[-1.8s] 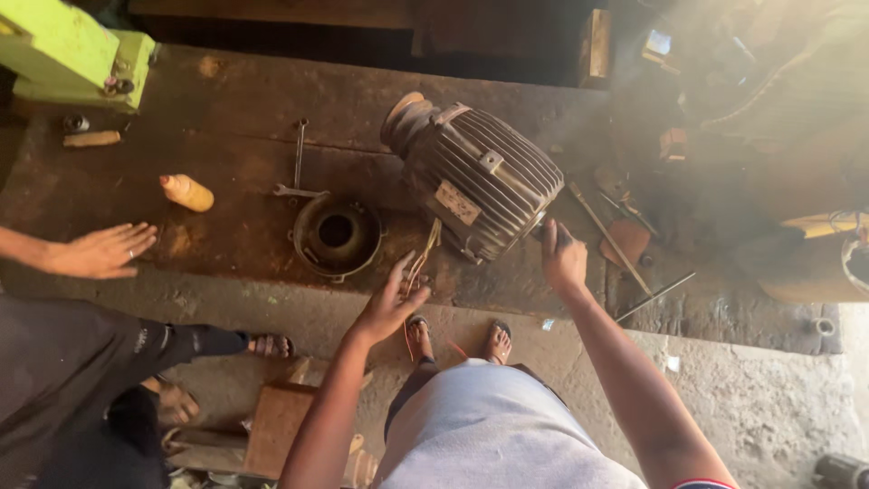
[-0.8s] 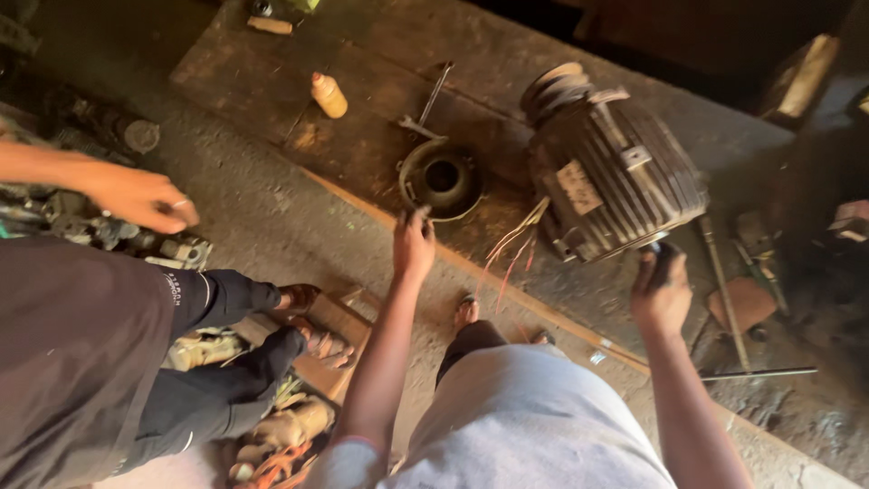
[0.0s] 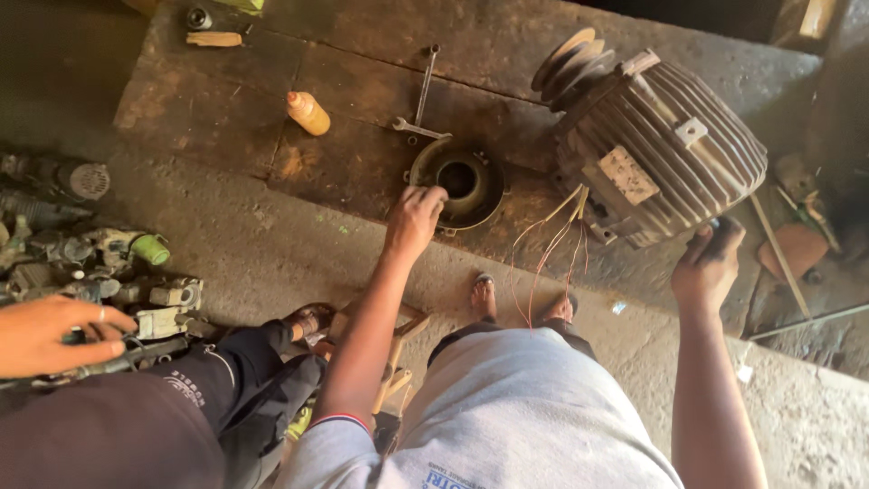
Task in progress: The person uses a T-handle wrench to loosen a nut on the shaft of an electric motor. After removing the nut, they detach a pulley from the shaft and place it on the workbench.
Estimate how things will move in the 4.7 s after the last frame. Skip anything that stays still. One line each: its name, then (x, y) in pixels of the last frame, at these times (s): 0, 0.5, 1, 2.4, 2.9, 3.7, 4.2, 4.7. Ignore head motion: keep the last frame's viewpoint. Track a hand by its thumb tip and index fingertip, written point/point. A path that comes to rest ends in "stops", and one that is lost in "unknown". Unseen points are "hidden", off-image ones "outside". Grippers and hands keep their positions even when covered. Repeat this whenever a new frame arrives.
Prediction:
bunch of small dark bolts: hidden hidden hidden (506, 170) (478, 178) (479, 191) (427, 172) (378, 154)
left hand: (441, 206)/(442, 198) (454, 208)/(458, 204) (497, 166)/(475, 143) (502, 162)/(501, 158) (477, 177)/(483, 173) (478, 205)/(478, 202) (434, 187)/(426, 178) (377, 163)/(374, 142)

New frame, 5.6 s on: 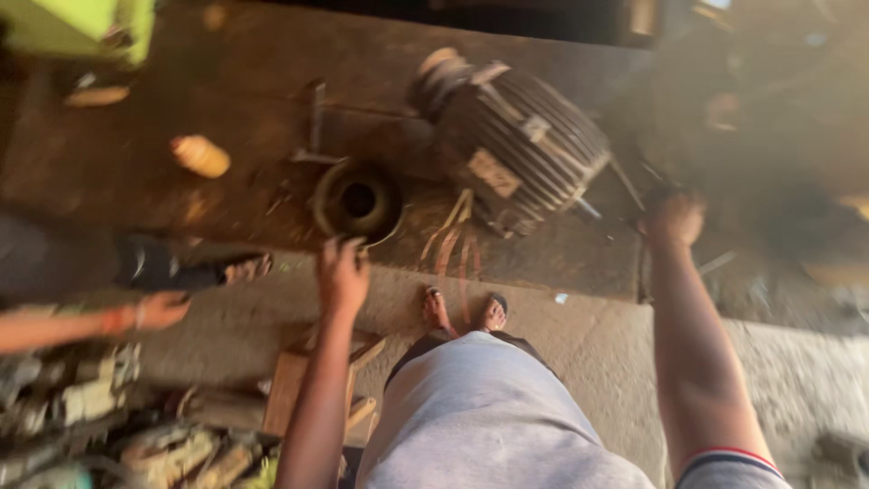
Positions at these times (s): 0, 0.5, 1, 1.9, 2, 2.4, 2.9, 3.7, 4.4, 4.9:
round dark metal motor end cover: (358, 202) (355, 205) (354, 213) (355, 208) (360, 212) (350, 224) (369, 211) (374, 212) (379, 209) (373, 205)
piece of brown sandpaper: (650, 214) (650, 220) (654, 219) (643, 226) (641, 228) (448, 242) (337, 248) (338, 255) (346, 248) (331, 231)
left hand: (363, 255)/(358, 238) (375, 254)/(379, 233) (382, 265)/(380, 239) (381, 248)/(385, 234) (389, 251)/(394, 234) (346, 261)/(340, 243) (355, 253)/(324, 204) (361, 255)/(332, 208) (368, 254)/(337, 215) (364, 254)/(337, 227)
right hand: (644, 218)/(670, 201) (643, 192)/(663, 172) (640, 185)/(655, 163) (707, 189)/(713, 159) (640, 214)/(637, 181) (446, 244)/(435, 225) (371, 260)/(360, 239) (366, 261)/(349, 241) (371, 253)/(359, 235) (365, 251)/(354, 239)

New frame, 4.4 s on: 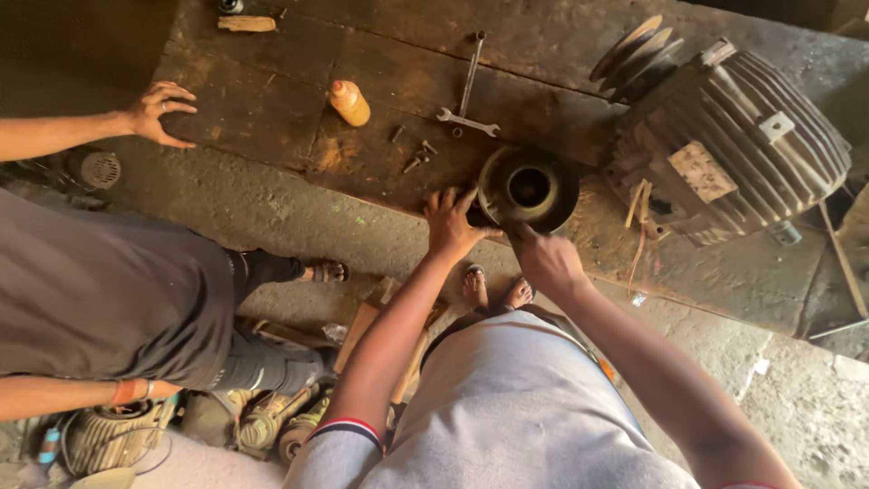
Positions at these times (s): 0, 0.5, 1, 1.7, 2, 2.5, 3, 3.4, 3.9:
piece of brown sandpaper: (512, 228) (497, 207) (511, 224) (507, 216) (505, 213) (496, 217) (492, 196) (498, 205) (513, 226)
left hand: (499, 234)/(474, 187) (495, 233)/(473, 199) (498, 232)/(468, 203) (496, 227)/(468, 172) (496, 226)/(468, 172) (490, 224)/(467, 177) (489, 224)/(469, 180) (493, 227)/(470, 184) (480, 211)/(465, 177)
right hand: (515, 235)/(502, 213) (507, 232)/(496, 217) (510, 228)/(502, 217) (516, 236)/(502, 219) (517, 231)/(500, 218) (502, 226)/(487, 205) (498, 228)/(496, 217) (504, 223)/(495, 213) (520, 229)/(507, 217)

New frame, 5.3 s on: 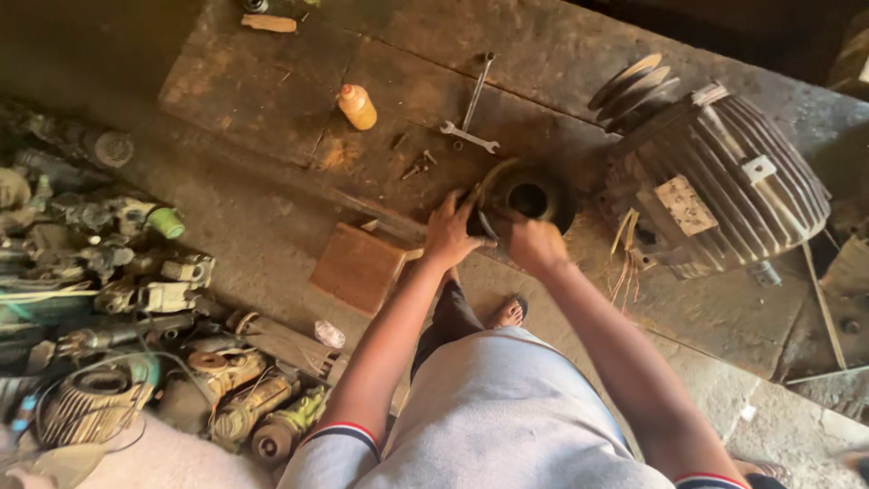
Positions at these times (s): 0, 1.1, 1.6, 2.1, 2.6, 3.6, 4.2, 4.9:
piece of brown sandpaper: (501, 219) (504, 236) (522, 241) (525, 241) (516, 233) (525, 229) (519, 225) (515, 229)
left hand: (494, 245)/(476, 185) (494, 239)/(482, 200) (498, 240)/(485, 199) (493, 229)/(477, 207) (495, 237)/(480, 210) (482, 196)/(473, 184) (513, 244)/(489, 191) (509, 247)/(489, 195)
right hand: (518, 244)/(514, 240) (519, 253)/(514, 247) (532, 257)/(523, 241) (529, 245)/(521, 236) (525, 249)/(522, 240) (528, 237)/(517, 226) (531, 244)/(515, 228) (519, 236)/(512, 226)

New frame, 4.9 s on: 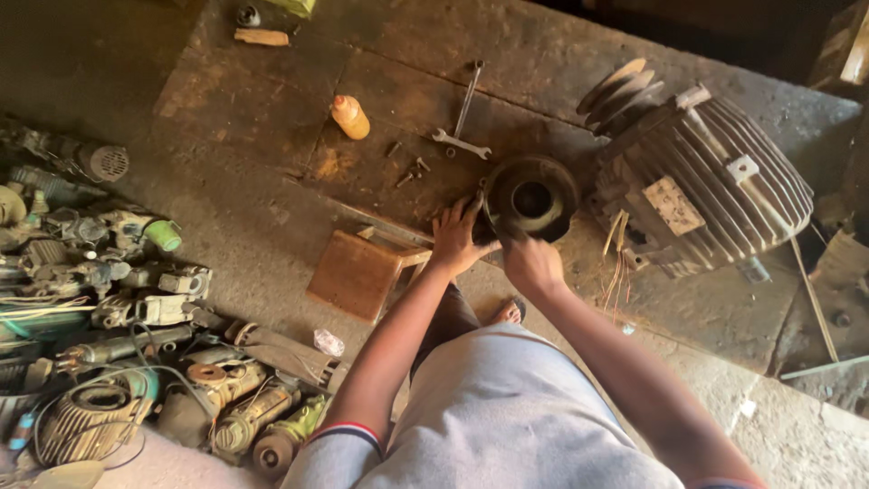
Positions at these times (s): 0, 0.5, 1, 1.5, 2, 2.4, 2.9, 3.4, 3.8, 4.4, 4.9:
piece of brown sandpaper: (505, 231) (505, 200) (542, 241) (512, 219) (520, 239) (516, 231) (513, 217) (523, 232) (519, 225) (516, 227) (514, 218)
left hand: (500, 249)/(479, 198) (508, 258)/(485, 198) (499, 231)/(483, 186) (498, 233)/(483, 201) (494, 229)/(484, 206) (494, 230)/(486, 207) (496, 221)/(485, 201) (493, 207)/(488, 192) (506, 224)/(490, 190) stops
right hand: (508, 238)/(502, 228) (515, 233)/(519, 236) (539, 248)/(531, 235) (519, 230)/(515, 217) (520, 245)/(524, 240) (515, 239)/(516, 233) (529, 237)/(529, 235) (531, 244)/(521, 234) (521, 236)/(511, 220) stops

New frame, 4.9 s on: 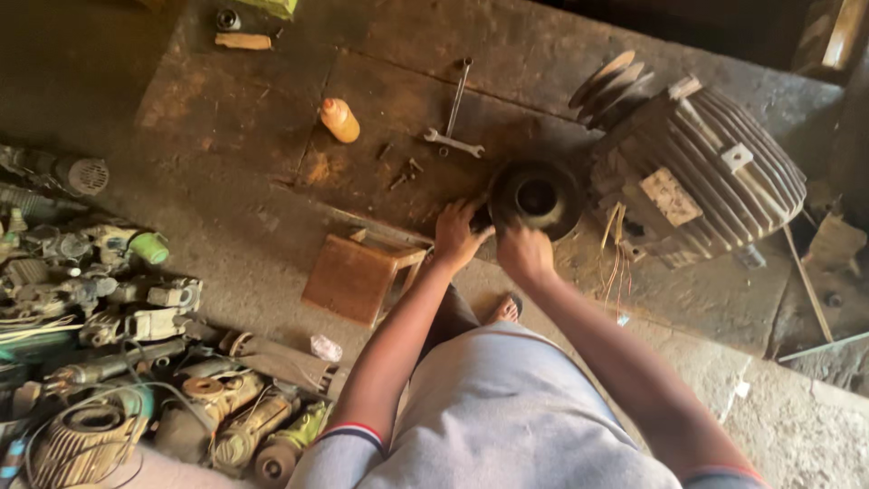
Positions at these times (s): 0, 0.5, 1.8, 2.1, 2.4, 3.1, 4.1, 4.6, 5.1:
round dark metal motor end cover: (536, 198) (533, 203) (533, 204) (537, 204) (519, 226) (516, 222) (518, 214) (514, 209) (510, 206)
piece of brown sandpaper: (504, 221) (543, 232) (553, 255) (576, 253) (578, 258) (508, 248) (509, 241) (502, 232) (505, 232)
left hand: (496, 233)/(481, 202) (488, 210)/(480, 185) (500, 249)/(503, 228) (511, 248)/(512, 239) (496, 272)/(501, 262) (487, 265)/(479, 185) (483, 257)/(478, 197) (487, 247)/(487, 232) (490, 258)/(493, 248)
right hand: (508, 237)/(503, 223) (546, 252)/(534, 232) (552, 268)/(542, 251) (578, 274)/(569, 243) (580, 281)/(574, 250) (513, 268)/(505, 243) (506, 251)/(503, 235) (506, 257)/(499, 230) (507, 254)/(503, 223)

